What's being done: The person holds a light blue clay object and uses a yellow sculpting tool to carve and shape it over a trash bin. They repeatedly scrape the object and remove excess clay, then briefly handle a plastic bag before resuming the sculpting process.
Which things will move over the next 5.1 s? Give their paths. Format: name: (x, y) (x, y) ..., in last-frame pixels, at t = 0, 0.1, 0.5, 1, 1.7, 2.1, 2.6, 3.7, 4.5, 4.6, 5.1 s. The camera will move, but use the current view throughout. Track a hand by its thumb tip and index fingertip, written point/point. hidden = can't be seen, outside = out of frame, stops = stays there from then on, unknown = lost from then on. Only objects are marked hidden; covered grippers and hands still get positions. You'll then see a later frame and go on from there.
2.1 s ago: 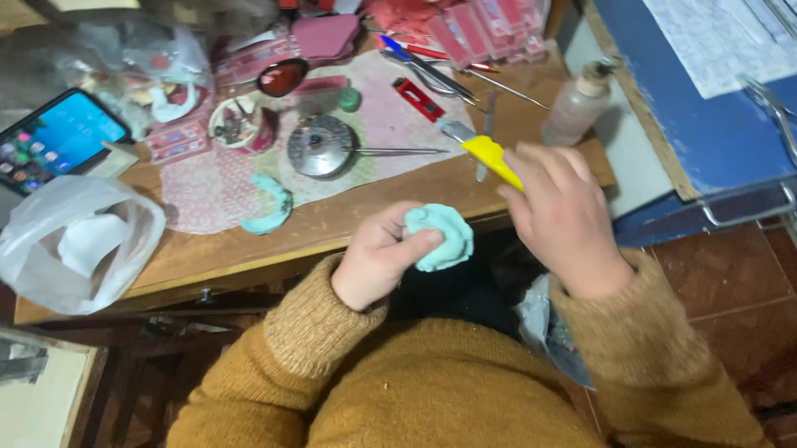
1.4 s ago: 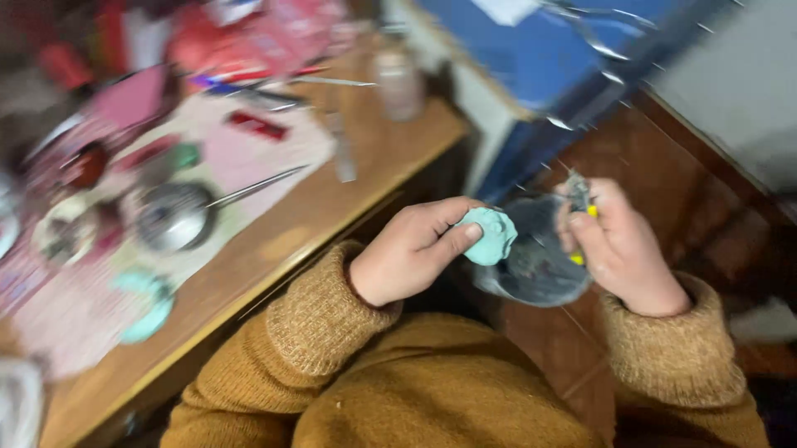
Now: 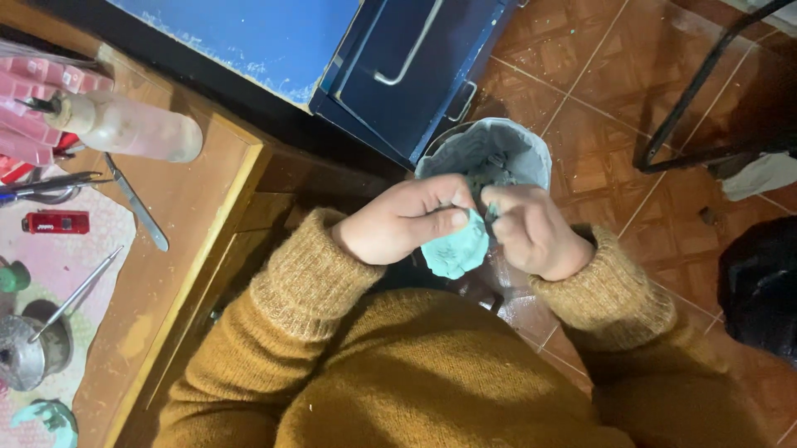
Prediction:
light blue clay dental mold: (455, 245) (453, 241) (460, 237) (454, 212) (442, 204) (438, 197) (442, 213) (436, 207) (431, 214) (431, 211) (445, 220)
yellow-handled utility knife: (491, 214) (497, 223) (488, 218) (491, 209) (468, 217) (470, 210) (472, 217) hidden hidden hidden (474, 229)
left hand: (466, 224)/(464, 227) (463, 218)/(466, 222) (460, 209)/(474, 204) (444, 184)/(461, 170) (431, 179)/(450, 170) (422, 172)/(442, 162) (434, 186)/(454, 176) (435, 203)/(438, 177) (433, 209)/(442, 183) (433, 204)/(441, 180) (439, 211)/(448, 186)
right hand: (494, 228)/(496, 227) (500, 244)/(500, 224) (474, 279)/(475, 212) (466, 242)/(489, 202) (446, 234)/(463, 202) (445, 225)/(468, 194) (449, 255)/(470, 203) (455, 218)/(463, 193) (445, 244)/(479, 213) (441, 235)/(475, 210) (455, 248)/(469, 217)

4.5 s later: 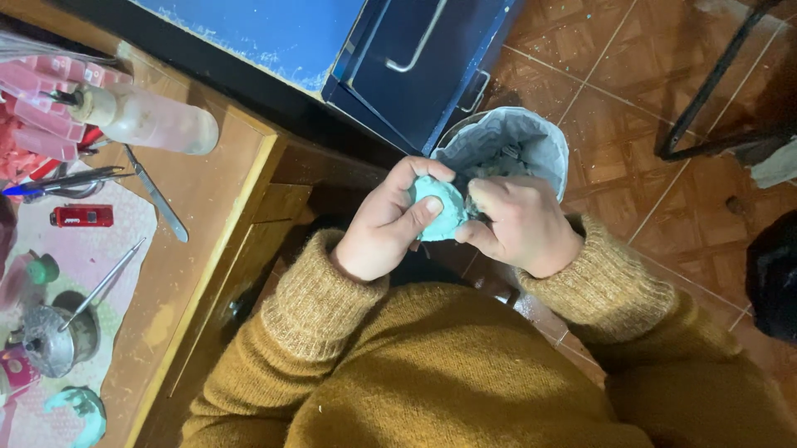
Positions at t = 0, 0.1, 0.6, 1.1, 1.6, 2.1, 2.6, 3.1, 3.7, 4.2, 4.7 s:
light blue clay dental mold: (438, 208) (438, 205) (452, 214) (437, 197) (436, 203) (447, 222) (427, 200) (434, 219) (436, 215) (424, 209) (415, 198)
yellow-handled utility knife: hidden hidden (483, 224) (482, 219) (482, 214) (481, 209) (476, 211) (470, 213) (468, 225) (460, 204) hidden
left hand: (440, 202)/(449, 177) (440, 198)/(448, 174) (446, 204)/(455, 180) (432, 187)/(434, 165) (436, 195)/(444, 174) (445, 210)/(462, 184) (428, 188)/(434, 166) (431, 207)/(436, 181) (435, 204)/(450, 179) (422, 194)/(436, 171) (415, 186)/(423, 162)
right hand: (452, 238)/(487, 208) (448, 229)/(483, 205) (461, 242)/(477, 212) (450, 203)/(475, 194) (448, 228)/(467, 206) (458, 262)/(479, 200) (440, 214)/(462, 198) (442, 271)/(469, 195) (443, 264)/(447, 185) (433, 253)/(470, 194) (426, 234)/(453, 203)

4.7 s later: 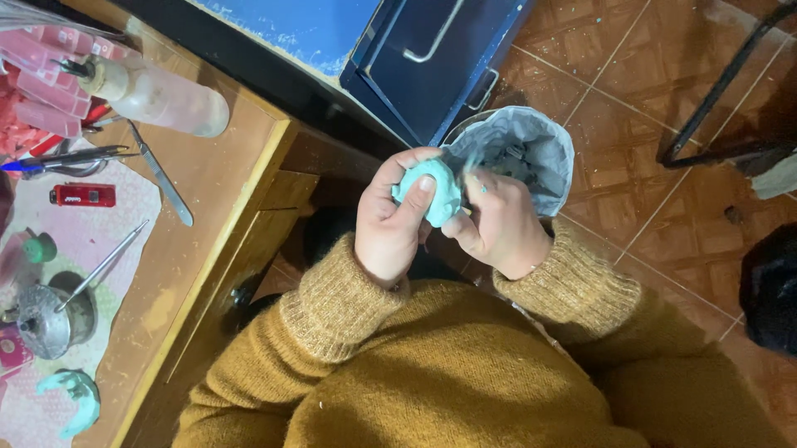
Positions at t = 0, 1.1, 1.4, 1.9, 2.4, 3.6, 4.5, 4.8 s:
light blue clay dental mold: (428, 190) (444, 214) (433, 197) (449, 208) (436, 193) (461, 227) (459, 227) (455, 221)
yellow-handled utility knife: hidden (477, 194) (467, 209) (487, 208) hidden (494, 202) stops
left hand: (429, 178)/(438, 154) (437, 200)/(456, 173) (430, 194)/(446, 164) (445, 206)/(449, 167) (437, 192)/(434, 162) (465, 230)/(464, 196) (468, 225)/(468, 197) (462, 214)/(463, 188)
right hand: (439, 227)/(465, 197) (447, 272)/(490, 194) (438, 262)/(470, 203) (459, 254)/(485, 195) (455, 201)/(474, 186) (479, 230)/(491, 213) (475, 226)/(503, 205) (476, 213)/(500, 200)

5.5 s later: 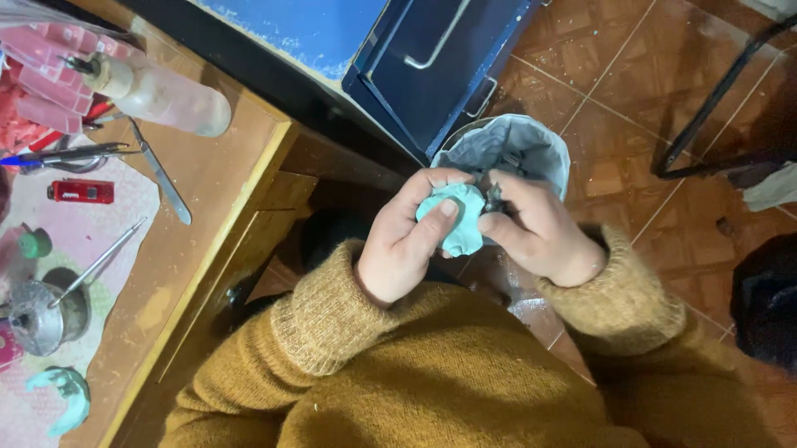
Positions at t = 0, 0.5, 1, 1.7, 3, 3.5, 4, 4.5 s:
light blue clay dental mold: (453, 218) (444, 217) (436, 212) (427, 202) (420, 191) (435, 201) (443, 231) (439, 223)
yellow-handled utility knife: (493, 199) (482, 198) (475, 194) hidden (480, 219) (548, 184) (538, 174) (542, 177)
left hand: (451, 207)/(465, 183) (445, 207)/(453, 182) (436, 199)/(455, 181) (427, 190)/(439, 175) (422, 187)/(426, 156) (445, 214)/(440, 184) (452, 230)/(452, 212) (432, 231)/(453, 200)
right hand: (482, 218)/(477, 207) (475, 206)/(472, 188) (441, 262)/(478, 182) (431, 232)/(456, 209) (453, 233)/(477, 208) (521, 191)/(537, 174) (525, 174)/(543, 176) (534, 180)/(535, 137)

